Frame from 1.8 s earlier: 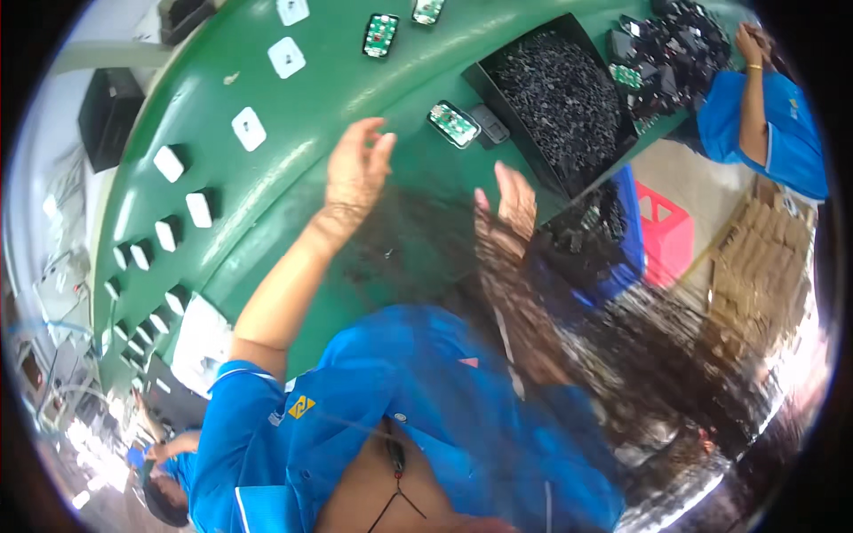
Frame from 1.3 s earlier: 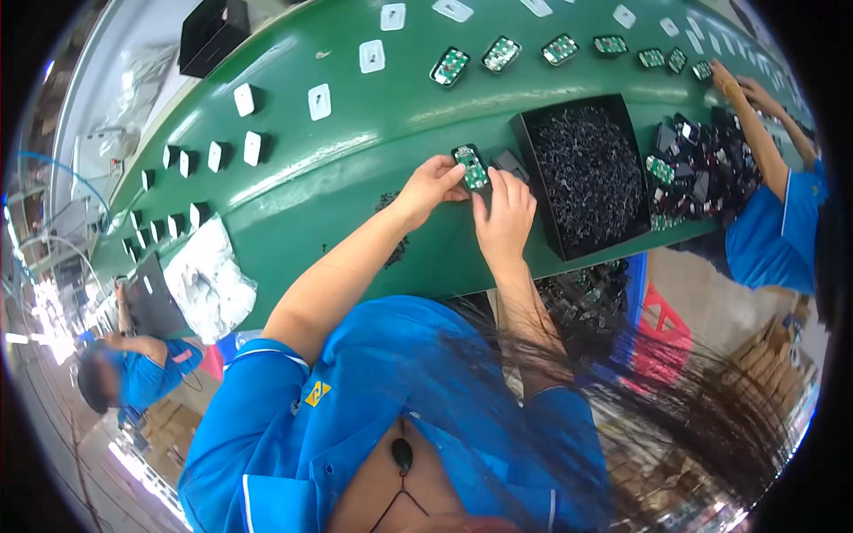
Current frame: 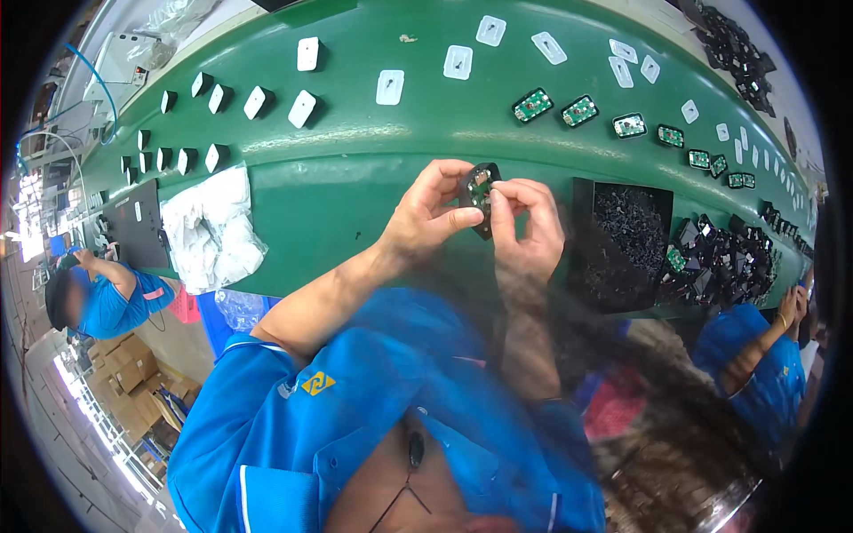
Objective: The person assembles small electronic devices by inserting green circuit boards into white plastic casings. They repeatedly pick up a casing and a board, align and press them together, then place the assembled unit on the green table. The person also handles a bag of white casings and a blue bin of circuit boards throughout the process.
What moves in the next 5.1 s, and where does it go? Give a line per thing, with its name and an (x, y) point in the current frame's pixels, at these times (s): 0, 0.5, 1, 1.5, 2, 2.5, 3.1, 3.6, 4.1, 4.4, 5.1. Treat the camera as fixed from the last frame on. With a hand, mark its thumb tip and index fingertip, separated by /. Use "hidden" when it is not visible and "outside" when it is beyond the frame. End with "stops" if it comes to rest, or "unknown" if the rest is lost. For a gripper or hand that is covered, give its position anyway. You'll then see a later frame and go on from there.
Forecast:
white plastic lid: (389, 87) (389, 87) (389, 87) (389, 87) (395, 100) hidden hidden (370, 62) (354, 58) stops
white plastic lid: (457, 63) (457, 63) (457, 63) (457, 63) (457, 63) (457, 63) (457, 63) (457, 63) (457, 63) (454, 57) (455, 94)
black casing with circuit board: (482, 196) (450, 183) (413, 140) (444, 100) (414, 95) (383, 98) (389, 94) (372, 65) (358, 61) stops
black casing with circuit board: (532, 105) (532, 105) (532, 105) (532, 105) (532, 105) (532, 105) (532, 105) (522, 113) (533, 164) (543, 206) (481, 93)
left hand: (480, 215)/(475, 169) (458, 215)/(454, 163) (410, 153)/(420, 138) (393, 104)/(368, 92) (381, 108)/(392, 84) (369, 119)/(387, 88) (391, 121)/(391, 87) (369, 70)/(364, 76) (450, 78)/(422, 56) (457, 68)/(457, 40) (442, 88)/(450, 57)
right hand: (495, 196)/(499, 188) (467, 189)/(480, 183) (424, 177)/(422, 148) (435, 118)/(457, 88) (444, 112)/(433, 85) (414, 107)/(399, 86) (414, 104)/(398, 84) (509, 89)/(520, 78) (517, 164)/(544, 138) (531, 224)/(544, 201) (486, 112)/(492, 82)

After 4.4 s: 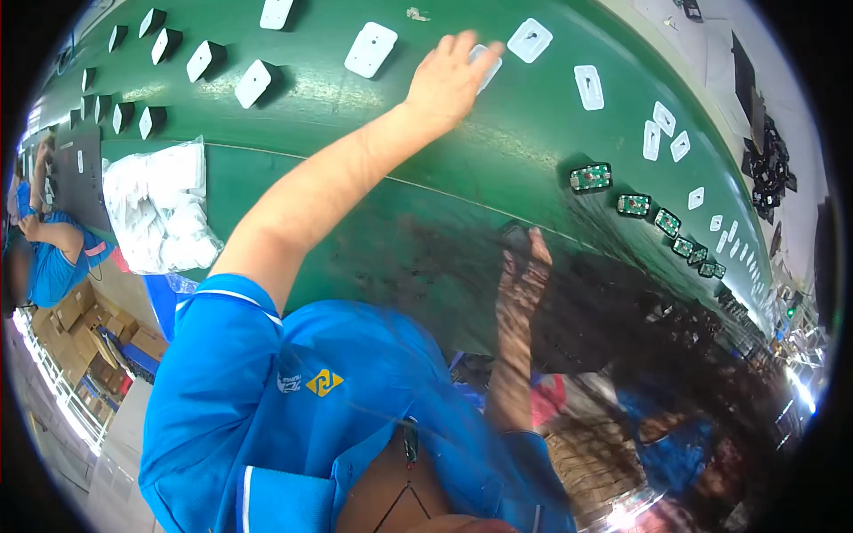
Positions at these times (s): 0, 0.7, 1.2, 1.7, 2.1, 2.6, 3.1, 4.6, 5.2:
white plastic lid: (485, 67) (472, 121) hidden hidden hidden (431, 119) hidden (421, 116) (421, 116)
white plastic lid: (529, 40) (529, 40) (529, 40) (529, 40) (529, 40) (529, 40) (537, 54) hidden (480, 37)
black casing with circuit board: (520, 243) (503, 127) (473, 124) (473, 122) (488, 116) (433, 122) hidden (428, 118) (428, 118)
black casing with circuit board: (590, 177) (590, 177) (590, 177) (590, 177) (590, 177) (579, 203) (556, 229) (549, 139) (480, 41)
black casing with circuit board: (633, 205) (633, 205) (633, 205) (633, 205) (633, 205) (633, 205) (633, 205) (633, 205) (613, 194)
left hand: (483, 81)/(496, 48) (458, 104)/(485, 73) (427, 115)/(477, 106) (438, 120)/(473, 102) (466, 122)/(479, 95) (417, 108)/(398, 87) (521, 69)/(525, 46) (513, 134)/(534, 106) (481, 32)/(463, 24)
right hand: (503, 259)/(523, 239) (501, 150)/(522, 120) (480, 140)/(488, 109) (478, 138)/(482, 108) (503, 119)/(510, 98) (576, 197)/(601, 190) (549, 242)/(569, 224) (539, 134)/(545, 113) (618, 174)/(627, 174)

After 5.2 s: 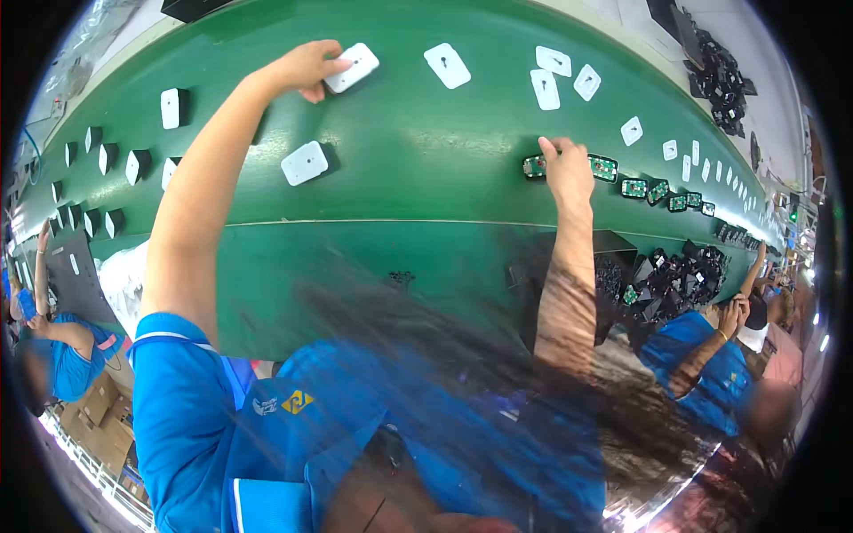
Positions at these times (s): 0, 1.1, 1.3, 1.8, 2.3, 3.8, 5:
white plastic lid: (446, 65) (446, 65) (524, 103) (477, 126) hidden (466, 69) (443, 56)
white plastic lid: (545, 89) (545, 89) (545, 89) (545, 89) (545, 89) (544, 89) (490, 165)
black casing with circuit board: (540, 167) (528, 152) (563, 127) (501, 124) (478, 129) (464, 63) (445, 60)
black casing with circuit board: (601, 168) (601, 168) (601, 168) (601, 168) (601, 168) (601, 168) (531, 176)
left hand: (350, 63)/(339, 61) (476, 103)/(476, 76) (522, 119)/(506, 86) (461, 124)/(484, 94) (432, 130)/(479, 116) (456, 66)/(435, 60) (473, 171)/(494, 151)
right hand: (538, 145)/(553, 141) (525, 168)/(543, 151) (559, 140)/(580, 131) (505, 143)/(518, 119) (484, 144)/(491, 119) (528, 100)/(543, 83) (528, 192)/(543, 166)

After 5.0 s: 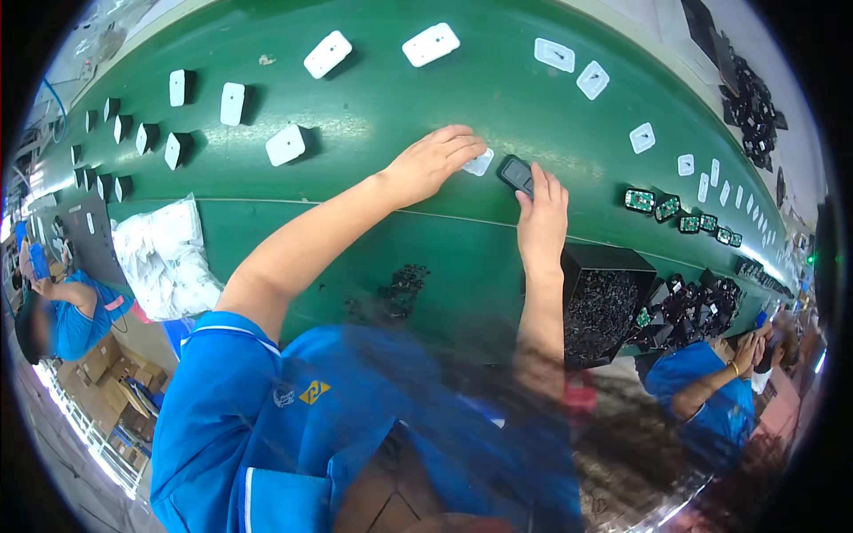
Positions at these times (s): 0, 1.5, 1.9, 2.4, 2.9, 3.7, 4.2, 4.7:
white plastic lid: (477, 161) hidden (449, 146) (386, 128) (373, 127) stops
white plastic lid: (554, 55) (554, 55) (554, 55) (554, 55) (554, 55) (554, 55) (535, 142) hidden
black casing with circuit board: (518, 175) (471, 151) (447, 134) (389, 131) (376, 131) stops
black casing with circuit board: hidden hidden (551, 291) (543, 278) (478, 353) (546, 231) (568, 163) (530, 144)
left hand: (459, 166)/(482, 146) (440, 163)/(463, 131) (433, 143)/(431, 121) (372, 126)/(349, 121) (456, 316)/(483, 314) (529, 89)/(528, 62) (508, 147)/(530, 121) (479, 144)/(510, 120)
right hand: (519, 193)/(537, 166) (467, 160)/(472, 134) (484, 166)/(497, 142) (531, 277)/(549, 255) (507, 330)/(510, 286) (554, 237)/(546, 213) (553, 182)/(574, 159) (536, 163)/(533, 135)

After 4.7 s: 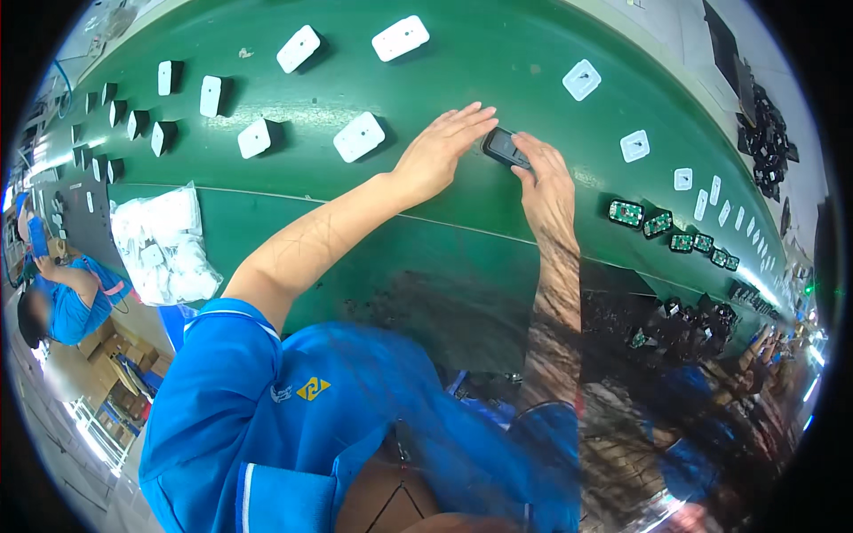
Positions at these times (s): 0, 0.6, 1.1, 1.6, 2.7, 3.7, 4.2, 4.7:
white plastic lid: hidden hidden (458, 168) (451, 170) (345, 188) stops
black casing with circuit board: (508, 149) (518, 150) (458, 171) (453, 172) (351, 186) stops
black casing with circuit board: hidden hidden hidden hidden (161, 240) (157, 247) (264, 265) (267, 270)
white plastic lid: hidden hidden hidden hidden (157, 223) (155, 232) (265, 258) (250, 264)
left hand: (460, 145)/(494, 122) (489, 160)/(505, 129) (451, 168)/(438, 152) (429, 174)/(408, 131) (165, 241)/(154, 231) (169, 238)/(146, 232) (275, 260)/(259, 253) (259, 269)/(257, 241)
right hand: (521, 169)/(518, 139) (517, 158)/(515, 129) (510, 170)/(510, 158) (530, 230)/(530, 214) (326, 275)/(317, 265) (292, 339)/(287, 333) (439, 283)/(437, 281) (442, 231)/(441, 230)

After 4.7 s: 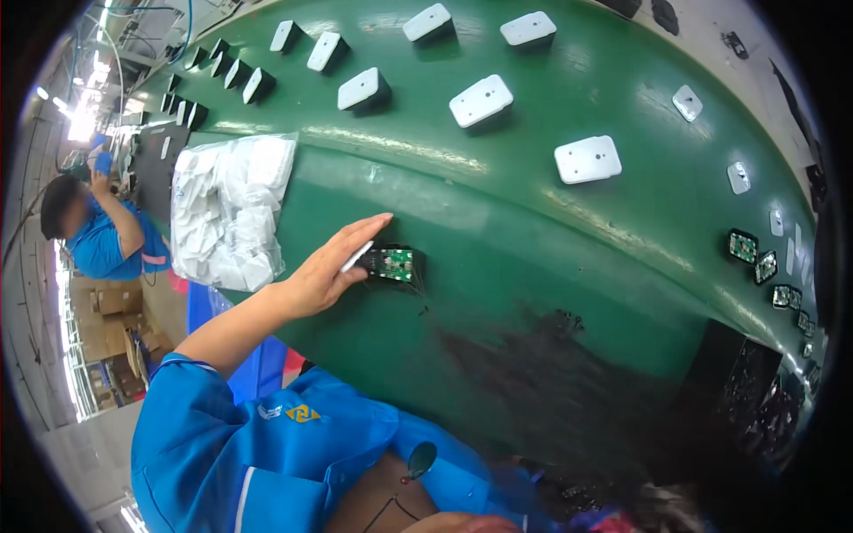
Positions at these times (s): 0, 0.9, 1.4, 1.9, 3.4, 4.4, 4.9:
black casing with circuit board: (391, 264) (398, 263) (398, 263) (398, 263) (398, 263) (398, 263) (428, 260)
white plastic lid: (357, 256) (355, 327) (377, 324) (398, 363) (419, 339) (394, 352) (369, 287)
left hand: (364, 272)/(385, 222) (345, 315)/(353, 306) (375, 315)/(388, 287) (404, 350)/(408, 340) (397, 351)/(404, 346) (366, 348)/(390, 339) (364, 255)/(368, 250)
right hand: (558, 316)/(556, 316) (444, 319)/(441, 302) (450, 312)/(450, 304) (414, 338)/(421, 330) (415, 350)/(428, 364) (394, 352)/(409, 341) (436, 259)/(451, 229)

